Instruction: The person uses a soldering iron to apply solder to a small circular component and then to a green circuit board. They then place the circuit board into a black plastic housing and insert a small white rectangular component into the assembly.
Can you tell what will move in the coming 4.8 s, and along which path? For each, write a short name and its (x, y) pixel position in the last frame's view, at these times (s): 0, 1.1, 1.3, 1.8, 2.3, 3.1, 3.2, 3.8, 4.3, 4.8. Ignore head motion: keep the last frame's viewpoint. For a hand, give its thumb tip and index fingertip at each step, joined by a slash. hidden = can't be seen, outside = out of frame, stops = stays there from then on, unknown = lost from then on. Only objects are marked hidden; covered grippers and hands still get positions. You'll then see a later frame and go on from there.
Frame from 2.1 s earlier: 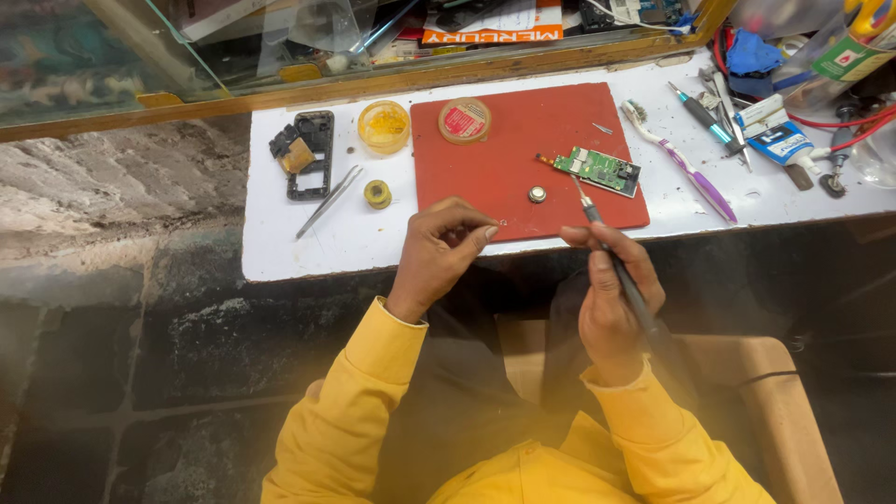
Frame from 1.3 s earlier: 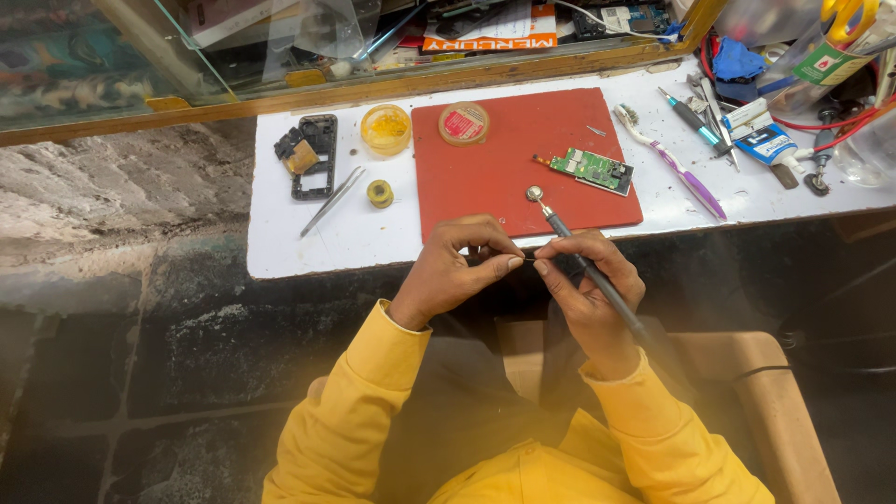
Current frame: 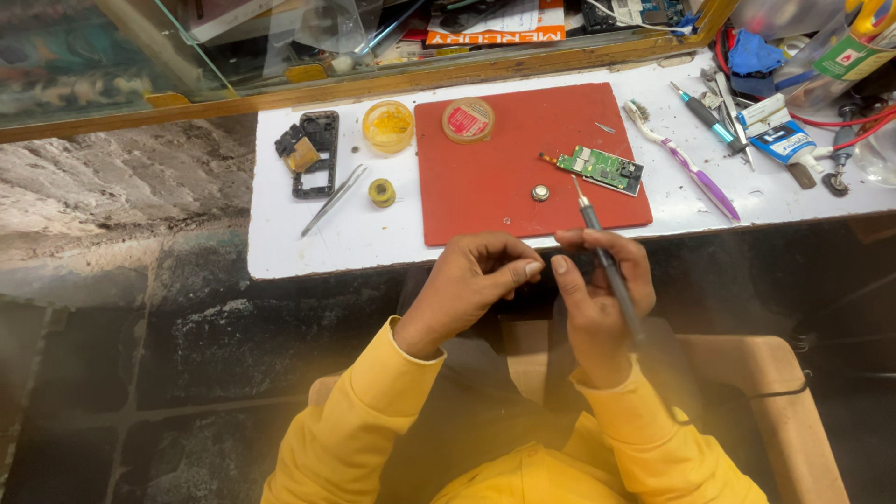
black soldering iron: (609, 266) (599, 262) (615, 256) (598, 274) (583, 272) (577, 273) stops
left hand: (534, 266)/(538, 268) (526, 258)/(524, 257) (497, 234)/(491, 237) (492, 234)/(485, 238) stops
right hand: (559, 264)/(590, 238) (548, 255)/(573, 232) (592, 242)/(590, 219) (566, 258)/(567, 244) (552, 257)/(555, 245) (544, 256)/(548, 244) stops

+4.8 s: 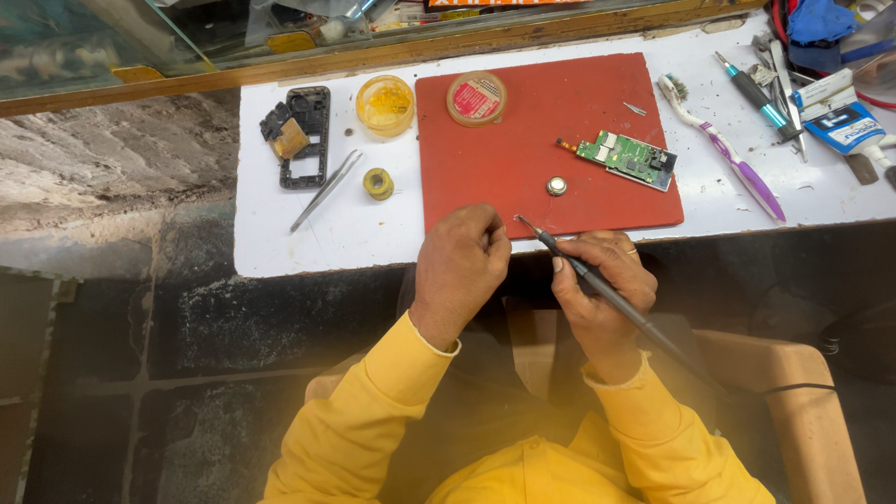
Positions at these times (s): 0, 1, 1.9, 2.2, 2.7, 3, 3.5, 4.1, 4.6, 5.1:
black soldering iron: (594, 281) (591, 283) (596, 282) (618, 278) (694, 269) (705, 265) (655, 252) (642, 252) (637, 255) (633, 255)
left hand: (497, 231)/(493, 236) (498, 232)/(492, 237) (499, 232)/(493, 235) (498, 227)/(492, 234) (503, 215)/(499, 221) (537, 204)/(528, 210) (535, 208)/(531, 213) stops
right hand: (560, 259)/(564, 244) (556, 262)/(560, 248) (561, 262)/(566, 247) (581, 258)/(588, 244) (645, 242)/(650, 226) (660, 241)/(666, 227) (622, 234)/(627, 222) (605, 232)/(614, 221) (600, 237)/(607, 223) (595, 237)/(604, 222)

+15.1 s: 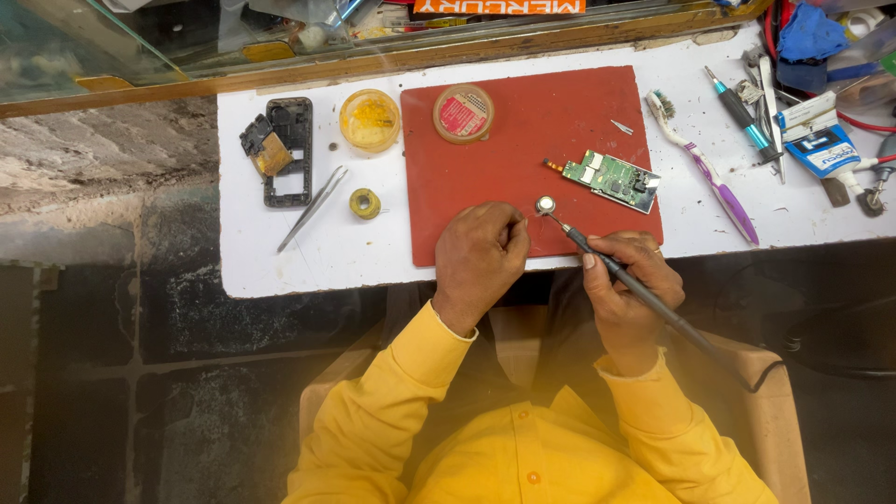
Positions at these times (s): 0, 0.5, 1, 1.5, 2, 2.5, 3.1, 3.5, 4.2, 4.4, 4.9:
black soldering iron: (624, 277) (631, 277) (635, 276) (635, 277) (636, 276) (637, 275) (638, 274) (644, 271) (656, 219) (661, 224) (654, 232)
green circuit board: (613, 179) (613, 179) (613, 179) (613, 179) (613, 179) (613, 179) (613, 179) (613, 179) (615, 175) (606, 190) (592, 218)
small round silver component: (545, 206) (545, 206) (545, 206) (545, 206) (545, 206) (545, 206) (543, 206) (539, 208) (544, 203) (532, 212) (499, 234)
left hand: (518, 225)/(514, 227) (519, 225)/(515, 225) (517, 225)/(514, 229) (518, 224)/(514, 228) (517, 225)/(513, 229) (517, 225)/(513, 228) (519, 222)/(512, 230) (513, 212)/(507, 220) (545, 205)/(540, 193) (541, 216)/(531, 207) (504, 232)/(504, 220)
right hand: (587, 253)/(594, 242) (592, 252)/(599, 241) (598, 251)/(603, 239) (598, 250)/(604, 237) (598, 250)/(605, 239) (599, 249)/(606, 237) (600, 249)/(606, 235) (608, 245)/(611, 231) (602, 205)/(639, 158) (603, 208)/(628, 161) (593, 238)/(606, 189)

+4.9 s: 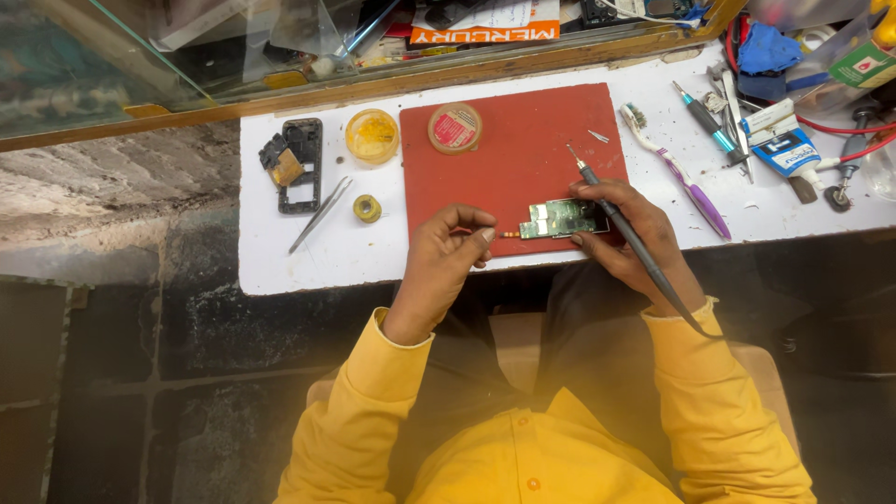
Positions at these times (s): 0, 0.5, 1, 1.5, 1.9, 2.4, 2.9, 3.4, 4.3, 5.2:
black soldering iron: (626, 231) (639, 250) (600, 283) (585, 286) (585, 271) (580, 263) (542, 298) (596, 288) (618, 279) (609, 281)
small round silver component: (486, 235) (484, 239) (482, 244) (480, 247) (468, 247) (481, 251) (438, 241) (455, 230) (486, 224) (491, 232)
left hand: (490, 234)/(491, 224) (490, 237)/(481, 233) (493, 244)/(487, 237) (501, 246)/(491, 235) (492, 244)/(481, 225) (505, 253)/(500, 249) (459, 243)/(456, 235) (476, 227)/(474, 225) (504, 222)/(498, 219) (508, 231)/(506, 229)
right hand: (573, 240)/(580, 193) (578, 245)/(613, 209) (544, 271)/(567, 244) (531, 280)/(548, 250) (533, 257)/(549, 233) (525, 254)/(545, 223) (520, 275)/(518, 265) (570, 277)/(575, 259) (594, 264)/(596, 244) (574, 261)/(578, 247)

